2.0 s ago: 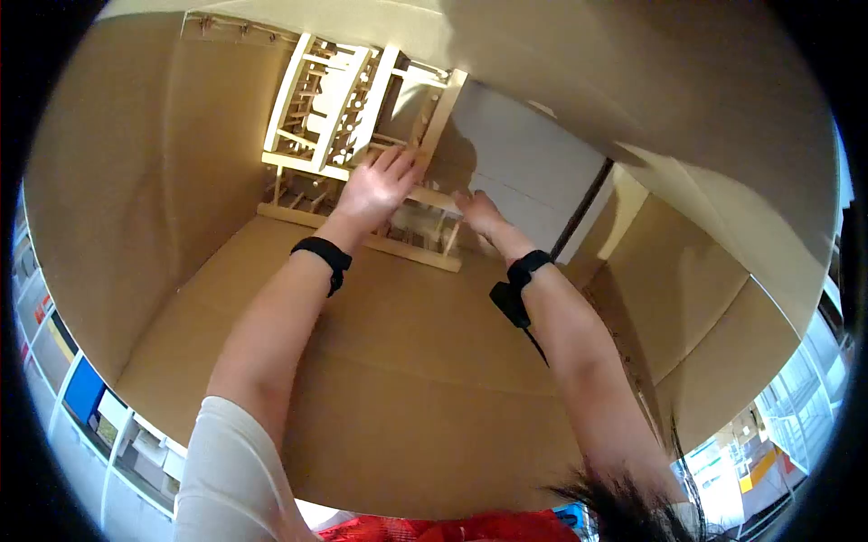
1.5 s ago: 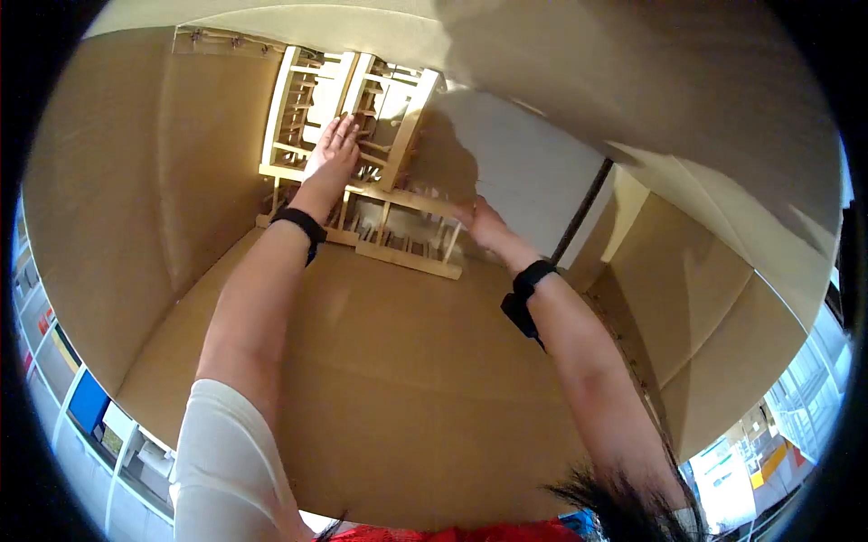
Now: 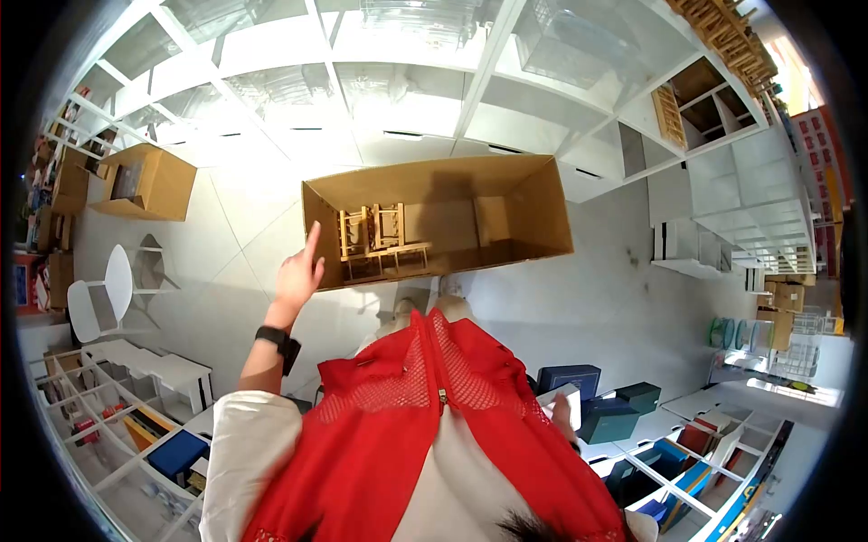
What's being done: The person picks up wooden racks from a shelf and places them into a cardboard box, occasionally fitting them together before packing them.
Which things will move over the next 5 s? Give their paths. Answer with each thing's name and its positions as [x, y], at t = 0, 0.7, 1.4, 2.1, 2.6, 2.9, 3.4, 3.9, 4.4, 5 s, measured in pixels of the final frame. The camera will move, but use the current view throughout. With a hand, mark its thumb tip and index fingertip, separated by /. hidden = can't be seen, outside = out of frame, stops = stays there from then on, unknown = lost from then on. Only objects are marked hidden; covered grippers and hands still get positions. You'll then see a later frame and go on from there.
wooden peg rack: hidden hidden hidden hidden hidden hidden hidden [778, 54] outside hidden
left hand: [320, 264]/[316, 229] [337, 296]/[346, 282] [356, 278]/[364, 271] [437, 268]/[449, 246] [585, 266]/[591, 249] [647, 229]/[654, 212] [723, 137]/[731, 126] [773, 70]/[782, 66] [728, 16]/[726, 1] [810, 128]/[811, 116]
right hand: [557, 392]/[554, 393] [538, 413]/[540, 411] [535, 406]/[541, 400] [555, 413]/[560, 414] [639, 407]/[636, 409] [700, 324]/[702, 318] [717, 259]/[713, 256] [754, 156]/[750, 149] [738, 121]/[732, 113] [778, 126]/[775, 115]

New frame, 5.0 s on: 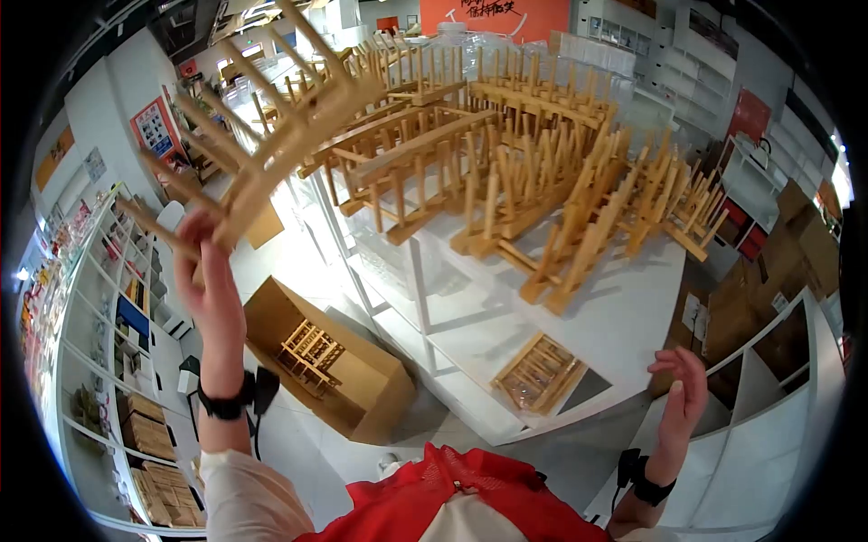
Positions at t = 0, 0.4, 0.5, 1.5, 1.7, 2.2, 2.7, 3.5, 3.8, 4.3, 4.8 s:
wooden peg rack: [258, 142] [220, 307] [217, 314] [224, 330] [225, 331] [226, 331] [197, 341] [170, 344] [166, 309] [281, 313] [309, 339]
wooden peg rack: [414, 146] [414, 146] [414, 146] [448, 97] [435, 78] [344, 89] [467, 102] [316, 355] [309, 367] [335, 385] [348, 409]
left hand: [206, 240]/[201, 213] [217, 355]/[209, 340] [215, 362]/[207, 348] [220, 369]/[214, 356] [219, 370]/[214, 357] [219, 362]/[215, 354] [178, 358]/[185, 356] [160, 345]/[170, 344] [159, 310]/[169, 311] [278, 317]/[281, 322] [300, 333]/[303, 339]
right hand: [674, 381]/[677, 348] [328, 243]/[333, 193] [322, 197]/[334, 154] [403, 63]/[408, 62] [385, 44]/[392, 44] [248, 67]/[265, 55] [501, 138]/[530, 104] [317, 355]/[319, 357] [316, 372]/[315, 377] [346, 386]/[349, 388] [361, 416]/[366, 419]

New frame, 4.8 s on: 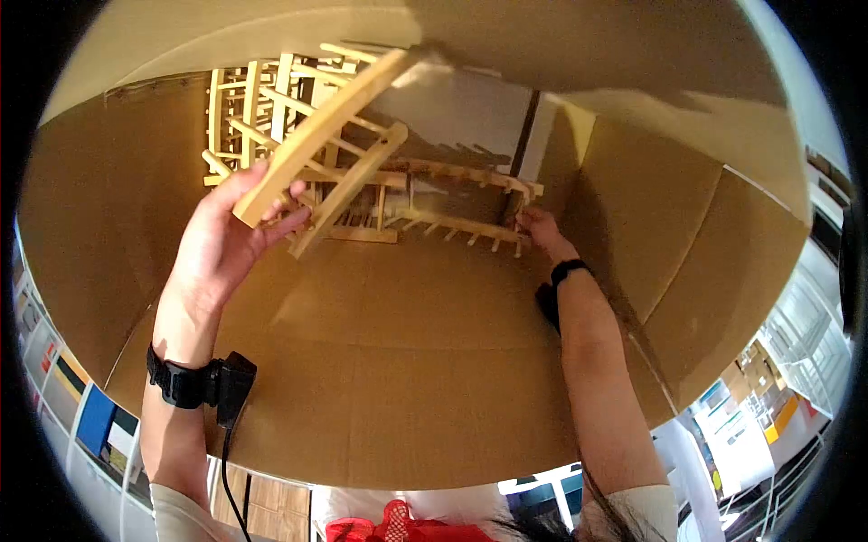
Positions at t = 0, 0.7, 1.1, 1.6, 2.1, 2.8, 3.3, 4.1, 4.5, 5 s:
wooden peg rack: [325, 146] [320, 147] [316, 146] [402, 201] [461, 249] [422, 204] [353, 198] stops
wooden peg rack: [465, 203] [461, 200] [465, 201] [474, 199] [486, 197] [486, 197] [506, 204] [462, 208] stops
left hand: [254, 163]/[284, 165] [255, 163]/[277, 164] [245, 161]/[274, 159] [360, 184]/[375, 197] [381, 194]/[395, 209] [301, 189]/[320, 190] [130, 175]/[168, 159] [39, 204]/[44, 173] [39, 208]/[41, 185] [41, 204]/[42, 191]
right hand: [520, 216]/[523, 212] [507, 195]/[503, 189] [503, 200]/[501, 191] [483, 238]/[495, 163] [463, 231]/[459, 208] [451, 189]/[449, 167] [519, 217]/[529, 188] [151, 288]/[139, 238] [209, 243]/[231, 186] [175, 309]/[173, 280]

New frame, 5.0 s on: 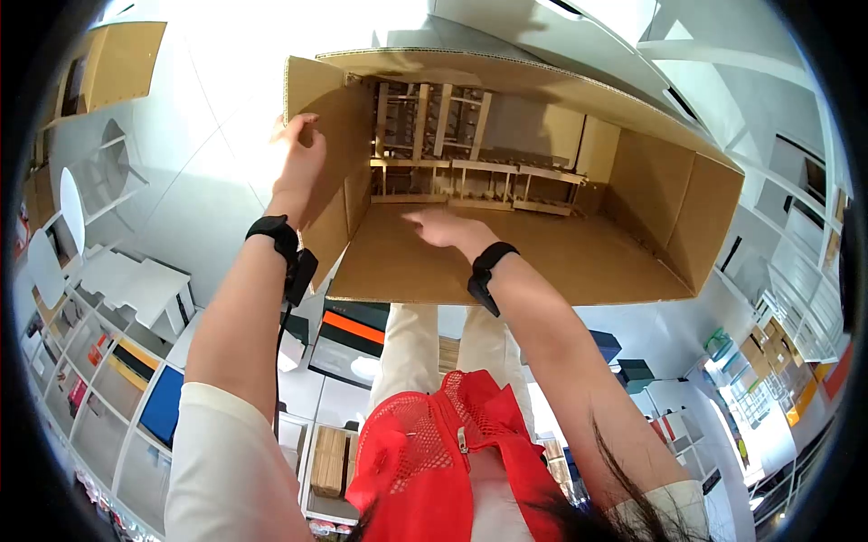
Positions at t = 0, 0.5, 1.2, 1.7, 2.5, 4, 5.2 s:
left hand: [313, 131]/[316, 121] [306, 131]/[305, 121] [271, 132]/[272, 125] [302, 128]/[298, 122] [437, 145]/[471, 116] [451, 191]/[452, 174] [591, 264]/[605, 251]
right hand: [420, 230]/[406, 216] [442, 226]/[421, 218] [521, 271]/[517, 252] [585, 304]/[582, 288] [589, 300]/[585, 282] stops

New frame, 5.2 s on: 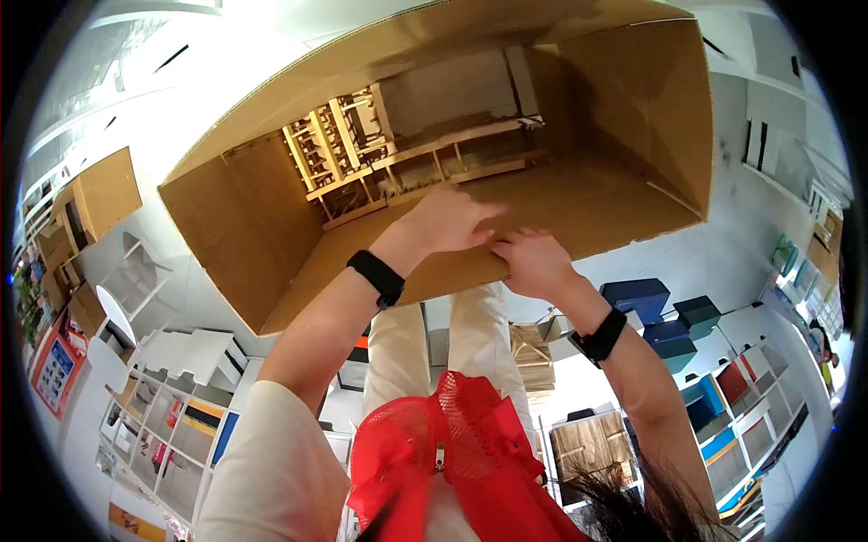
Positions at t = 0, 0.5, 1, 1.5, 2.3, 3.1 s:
left hand: [483, 231]/[504, 206] [260, 419]/[222, 360] [321, 516]/[302, 495] unknown
right hand: [511, 267]/[502, 254] [593, 271]/[603, 237] [651, 392]/[653, 387] [808, 358]/[810, 345] unknown

